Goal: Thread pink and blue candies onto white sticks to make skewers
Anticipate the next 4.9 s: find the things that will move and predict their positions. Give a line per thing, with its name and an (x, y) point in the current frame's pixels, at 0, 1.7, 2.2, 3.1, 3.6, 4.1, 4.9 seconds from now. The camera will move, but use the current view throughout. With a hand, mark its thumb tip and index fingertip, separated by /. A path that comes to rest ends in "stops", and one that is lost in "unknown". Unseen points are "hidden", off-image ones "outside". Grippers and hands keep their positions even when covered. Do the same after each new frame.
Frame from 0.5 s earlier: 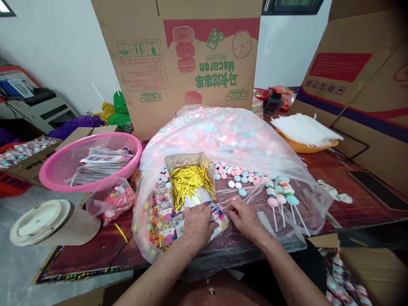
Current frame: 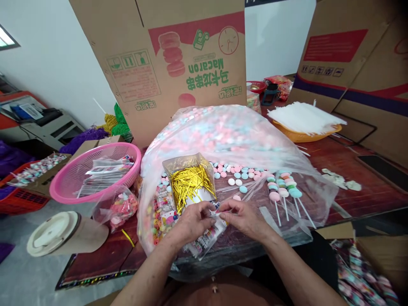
candy skewer with pink end: (273, 189) (244, 221) (248, 221) (238, 231) (220, 231) (211, 209) (187, 215)
clear printed candy wrapper: (207, 223) (206, 216) (208, 215) (219, 230) (215, 230) (201, 208) (183, 211)
left hand: (212, 222)/(215, 210) (195, 221)/(198, 228) (199, 217)/(200, 233) (229, 259)/(224, 222) (230, 255)/(224, 236) (175, 196)/(162, 187) (184, 195)/(193, 207)
right hand: (221, 213)/(219, 208) (285, 229)/(267, 222) (289, 232)/(271, 222) (274, 234)/(265, 239) (257, 231)/(254, 238) (248, 218)/(248, 229) (210, 236)/(206, 242)

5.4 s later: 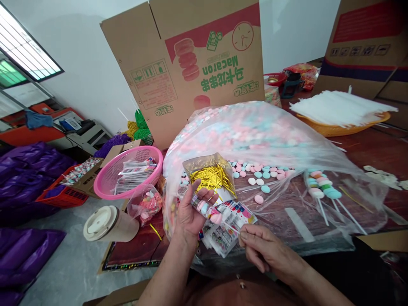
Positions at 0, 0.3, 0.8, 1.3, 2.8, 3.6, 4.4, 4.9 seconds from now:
clear printed candy wrapper: (200, 204) (195, 205) (200, 205) (199, 209) (199, 205) (204, 201) (199, 191) (191, 203)
left hand: (189, 184)/(197, 183) (185, 186)/(192, 193) (188, 187)/(198, 197) (183, 188)/(201, 195) (190, 189)/(199, 190) (195, 190)/(212, 196) (192, 192)/(194, 193) (181, 182)/(186, 189)
right hand: (241, 230)/(245, 249) (249, 234)/(246, 241) (236, 227)/(239, 245) (230, 242)/(234, 261) (239, 232)/(244, 251) (231, 241)/(234, 255) (233, 239)/(237, 253) (240, 240)/(236, 245)

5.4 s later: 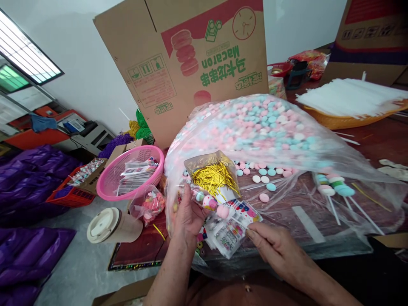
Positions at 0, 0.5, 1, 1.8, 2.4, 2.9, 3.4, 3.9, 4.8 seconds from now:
candy skewer with pink end: (208, 202) (208, 205) (208, 208) (214, 205) (214, 205) (209, 204) (207, 203) (208, 204) (228, 214)
clear printed candy wrapper: (201, 199) (204, 203) (206, 206) (211, 202) (211, 202) (208, 202) (206, 201) (206, 203) (230, 213)
left hand: (190, 183)/(199, 189) (195, 183)/(200, 190) (193, 187)/(203, 197) (207, 200)/(217, 204) (221, 215)/(215, 213) (215, 213)/(216, 215) (212, 217)/(213, 218) (211, 215)/(213, 217) (235, 222)/(234, 219)
right hand: (248, 233)/(256, 252) (251, 235)/(256, 249) (243, 239)/(244, 251) (245, 230)/(239, 225) (245, 231)/(238, 225) (239, 235)/(232, 228) (235, 234)/(229, 227) (234, 234)/(228, 228) (254, 212)/(250, 221)

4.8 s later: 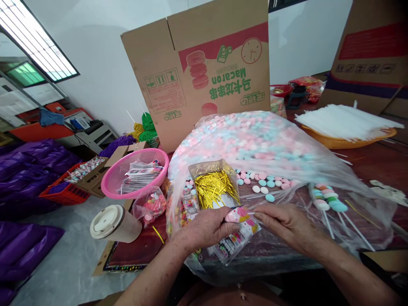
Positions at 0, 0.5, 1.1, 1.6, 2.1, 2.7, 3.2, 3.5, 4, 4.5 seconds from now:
candy skewer with pink end: (229, 218) (223, 251) (214, 267) (203, 252) (195, 241) (208, 245) (211, 249) (214, 263) (217, 254) (200, 217)
clear printed candy wrapper: (232, 217) (223, 251) (214, 267) (203, 252) (195, 241) (208, 245) (211, 249) (214, 263) (217, 254) (200, 217)
gold twist tie: hidden hidden hidden hidden (228, 200) (207, 217) (213, 220) (222, 237) (218, 224) (207, 244)
left hand: (236, 226)/(234, 224) (241, 226)/(242, 235) (239, 256)/(232, 266) (214, 247)/(220, 241) (199, 214)/(202, 220) (213, 216)/(214, 222) (217, 223)/(219, 233) (221, 238)/(225, 234) (218, 216)/(217, 219) (170, 198)/(200, 196)
right hand: (255, 216)/(250, 225) (238, 221)/(240, 234) (233, 249)/(219, 240) (223, 235)/(228, 253) (229, 190)/(230, 195) (208, 220)/(218, 233) (213, 228)/(223, 234) (219, 243)/(213, 250) (222, 227)/(222, 234) (220, 220)/(225, 230)

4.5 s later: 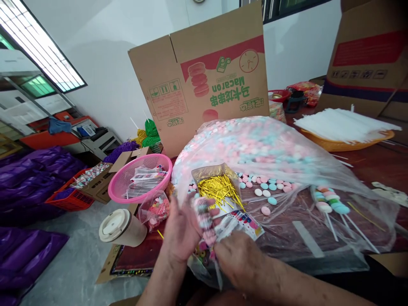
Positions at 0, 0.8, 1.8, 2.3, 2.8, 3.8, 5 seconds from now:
candy skewer with pink end: (205, 219) (205, 251) (208, 196) (394, 210) hidden hidden hidden
clear printed candy wrapper: (205, 219) (205, 251) (208, 194) (394, 210) hidden hidden hidden
clear printed candy wrapper: hidden hidden hidden (239, 227) (237, 222) (233, 206) (243, 218)
gold twist tie: (212, 246) (223, 223) (212, 214) hidden hidden hidden hidden
left hand: (177, 200)/(204, 199) (213, 218)/(228, 233) (219, 210)/(219, 213) (234, 225)/(232, 228) (230, 218)/(229, 224) (232, 199)/(232, 195) (244, 215)/(240, 223)
right hand: (224, 222)/(229, 232) (226, 225)/(229, 236) (232, 218)/(231, 226) (358, 214)/(357, 224) (346, 230)/(344, 226) (240, 197)/(240, 201) (257, 203)/(261, 212)

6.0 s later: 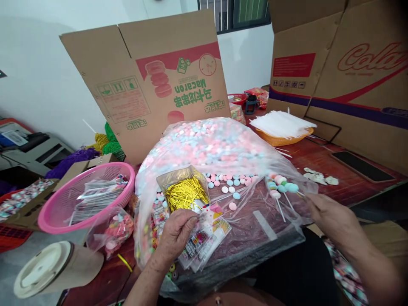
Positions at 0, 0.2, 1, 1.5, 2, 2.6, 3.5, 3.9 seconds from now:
candy skewer with blue end: (282, 183) (248, 207) (246, 208) (233, 219) (236, 218) (234, 217) (216, 214) (198, 213)
clear printed candy wrapper: (203, 219) (205, 217) (205, 210) (206, 213) (203, 213) (200, 211) (195, 198) (187, 200)
left hand: (195, 220)/(199, 219) (196, 220)/(200, 221) (193, 213)/(196, 215) (196, 207)/(198, 209) (193, 206)/(196, 214) (191, 203)/(190, 212) (174, 187)/(173, 181) (195, 193)/(199, 201)
right hand: (304, 203)/(296, 202) (292, 221)/(278, 214) (285, 225)/(272, 218) (271, 235)/(259, 232) (284, 227)/(267, 217) (277, 232)/(263, 224) (242, 240)/(232, 235) (216, 237)/(217, 255)

